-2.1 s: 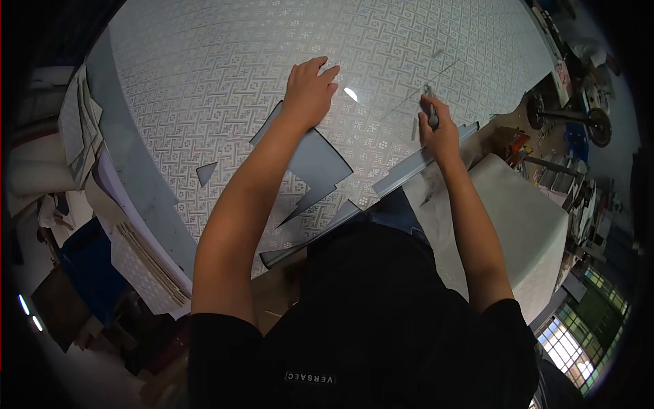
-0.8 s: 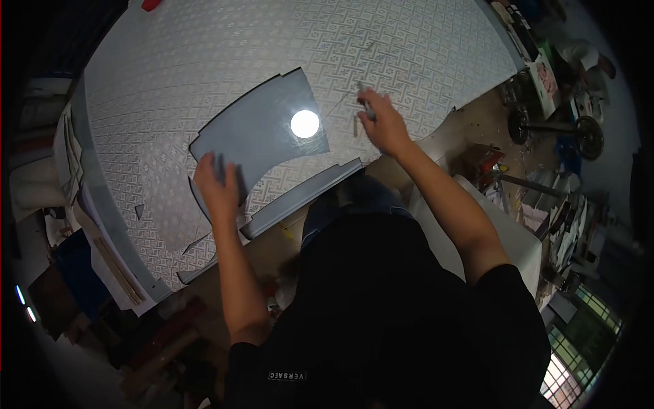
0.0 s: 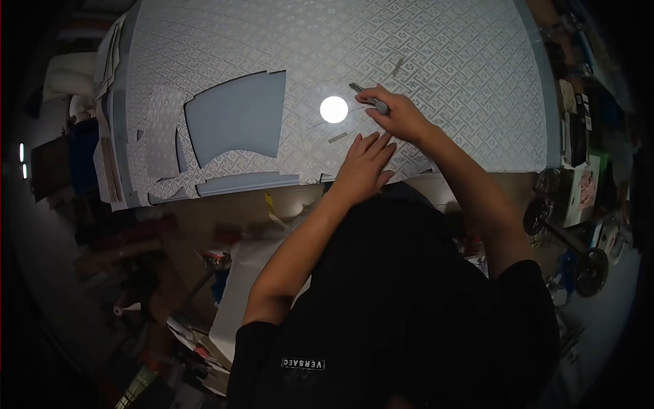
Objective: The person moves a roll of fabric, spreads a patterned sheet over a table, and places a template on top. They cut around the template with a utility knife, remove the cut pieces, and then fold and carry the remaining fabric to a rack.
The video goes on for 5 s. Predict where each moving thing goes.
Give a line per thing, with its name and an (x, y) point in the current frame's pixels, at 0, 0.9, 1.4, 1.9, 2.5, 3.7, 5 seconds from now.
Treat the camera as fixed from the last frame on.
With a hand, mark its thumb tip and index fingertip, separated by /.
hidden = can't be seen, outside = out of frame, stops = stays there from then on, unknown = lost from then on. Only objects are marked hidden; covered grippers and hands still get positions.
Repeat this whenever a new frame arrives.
grey utility knife: (371, 99) (445, 132) (444, 133) (445, 133) (445, 134) (445, 134) (440, 168)
left hand: (388, 176)/(392, 144) (330, 158)/(311, 128) (330, 158)/(309, 127) (332, 159)/(312, 127) (331, 159)/(311, 128) (331, 160)/(310, 129) (418, 143)/(422, 96)
right hand: (369, 111)/(360, 96) (422, 151)/(437, 137) (421, 153)/(437, 139) (421, 154)/(437, 141) (421, 155)/(435, 141) (421, 154)/(436, 141) (434, 170)/(442, 165)

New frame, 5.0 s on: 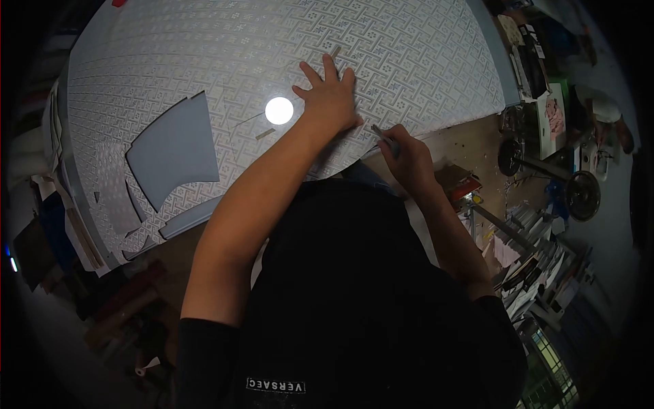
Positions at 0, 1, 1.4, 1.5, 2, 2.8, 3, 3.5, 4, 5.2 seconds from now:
grey utility knife: (386, 140) (387, 142) (407, 122) (407, 122) (405, 119) (356, 41) (350, 36) (353, 23) (308, 41) (268, 61)
left hand: (357, 121)/(348, 71) (357, 121)/(350, 67) (365, 114)/(343, 64) (366, 114)/(342, 62) (368, 113)/(341, 58) (368, 111)/(342, 56) (364, 111)/(341, 56) (365, 113)/(342, 59) (362, 113)/(341, 59) (308, 98)/(255, 82)
right hand: (381, 144)/(388, 136) (384, 142)/(391, 141) (403, 125)/(412, 120) (403, 125)/(411, 119) (400, 123)/(407, 114) (352, 46)/(358, 38) (344, 39)/(351, 31) (351, 28)/(349, 22) (314, 45)/(307, 39) (268, 67)/(266, 58)

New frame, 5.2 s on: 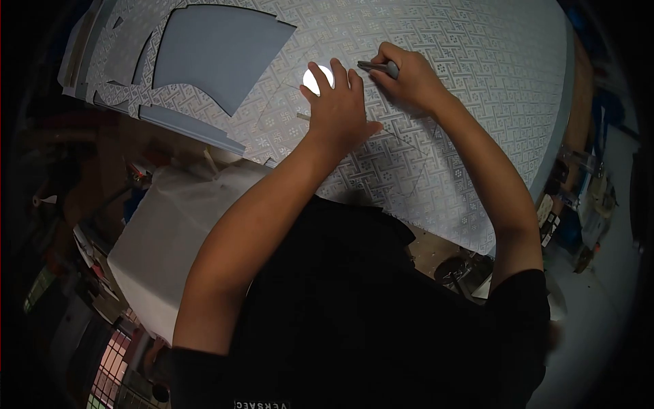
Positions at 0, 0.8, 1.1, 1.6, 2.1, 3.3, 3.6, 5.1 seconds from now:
grey utility knife: (379, 67) (339, 38) (401, 67) (425, 213) (423, 213) (414, 201) (403, 209) (332, 176)
left hand: (373, 126)/(349, 70) (375, 127)/(349, 74) (375, 126)/(354, 83) (377, 161)/(383, 114) (374, 171)/(384, 106) (372, 171)/(374, 109) (360, 160)/(367, 106) (321, 134)/(341, 99)
right hand: (373, 72)/(380, 64) (333, 43)/(339, 35) (393, 72)/(399, 62) (420, 214)/(422, 210) (423, 214)/(425, 211) (405, 206)/(409, 199) (400, 211)/(404, 206) (338, 174)/(336, 171)

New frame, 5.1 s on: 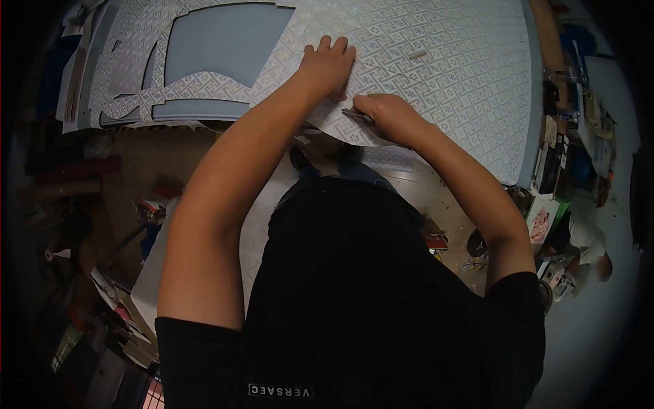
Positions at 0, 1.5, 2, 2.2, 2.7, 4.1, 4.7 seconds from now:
grey utility knife: (359, 116) (306, 98) (302, 96) (290, 92) (288, 94) (302, 107) (297, 120)
left hand: (337, 89)/(347, 54) (288, 81)/(313, 46) (288, 82)/(314, 49) (291, 73)/(318, 42) (294, 69)/(317, 48) (295, 80)/(334, 45) (293, 80)/(333, 47)
right hand: (364, 113)/(361, 110) (309, 98)/(309, 91) (303, 98)/(304, 88) (293, 92)/(289, 86) (287, 98)/(286, 88) (297, 108)/(307, 106) (297, 114)/(302, 115)

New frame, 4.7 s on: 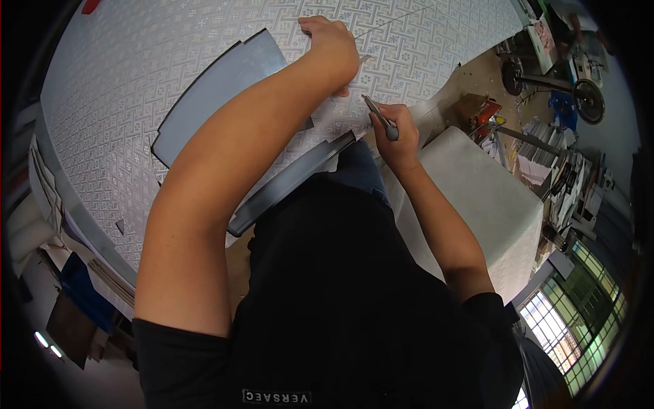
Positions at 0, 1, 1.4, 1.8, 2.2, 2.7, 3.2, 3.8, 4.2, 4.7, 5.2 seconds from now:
grey utility knife: (381, 118) (355, 118) (349, 114) (331, 81) (315, 52) (295, 12) (423, 103) (445, 113) (462, 123) (386, 79) (362, 68)
curved cut fabric piece: (393, 56) (393, 56) (393, 56) (393, 56) (393, 56) (393, 56) (393, 56) (394, 46) (447, 32) (124, 167) (184, 169)
clear plastic template: (388, 33) (388, 33) (388, 33) (388, 33) (388, 33) (388, 33) outside outside stops
left hand: (333, 89)/(333, 34) (333, 84)/(335, 45) (328, 86)/(331, 51) (328, 75)/(329, 43) (325, 58)/(323, 33) (311, 44)/(306, 24) (188, 1)/(179, 0) (334, 33)/(323, 12) (330, 30)/(319, 16) (107, 191)/(92, 197) (353, 73)/(344, 35)
right hand: (375, 113)/(381, 110) (350, 124)/(359, 116) (343, 115)/(353, 108) (325, 86)/(337, 78) (309, 56)/(320, 48) (291, 19)/(302, 12) (414, 101)/(418, 95) (436, 111)/(442, 104) (452, 119)/(459, 111) (383, 102)/(384, 85) (344, 98)/(359, 72)

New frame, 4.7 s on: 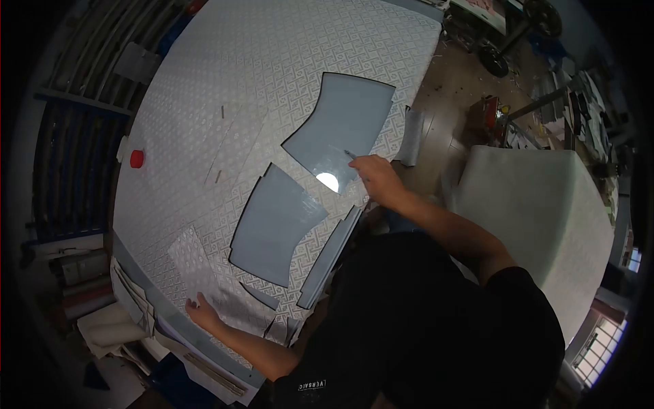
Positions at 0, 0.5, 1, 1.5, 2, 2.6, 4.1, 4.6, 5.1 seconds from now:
grey utility knife: (354, 158) (328, 163) hidden hidden hidden hidden hidden (326, 155) (326, 155)
curved cut fabric piece: (209, 274) (188, 266) stops
patterned fabric sheet with rolled end: (245, 102) (245, 102) (245, 102) (245, 102) (375, 94) (405, 71) (358, 53) stops
left hand: (198, 291)/(187, 297) (323, 170)/(305, 151) (391, 88)/(379, 71) (390, 92)/(366, 75) (371, 128)/(379, 113) (351, 139)/(358, 127) (382, 84)/(361, 71) (378, 89)/(365, 71) (381, 85)/(367, 68)
right hand: (361, 175)/(354, 164) (334, 187)/(333, 166) (406, 136)/(415, 125) (388, 139)/(390, 127) (411, 143)/(418, 143) (404, 123)/(402, 122) (342, 91)/(333, 92) (492, 175)/(489, 179) (467, 145)/(464, 146)

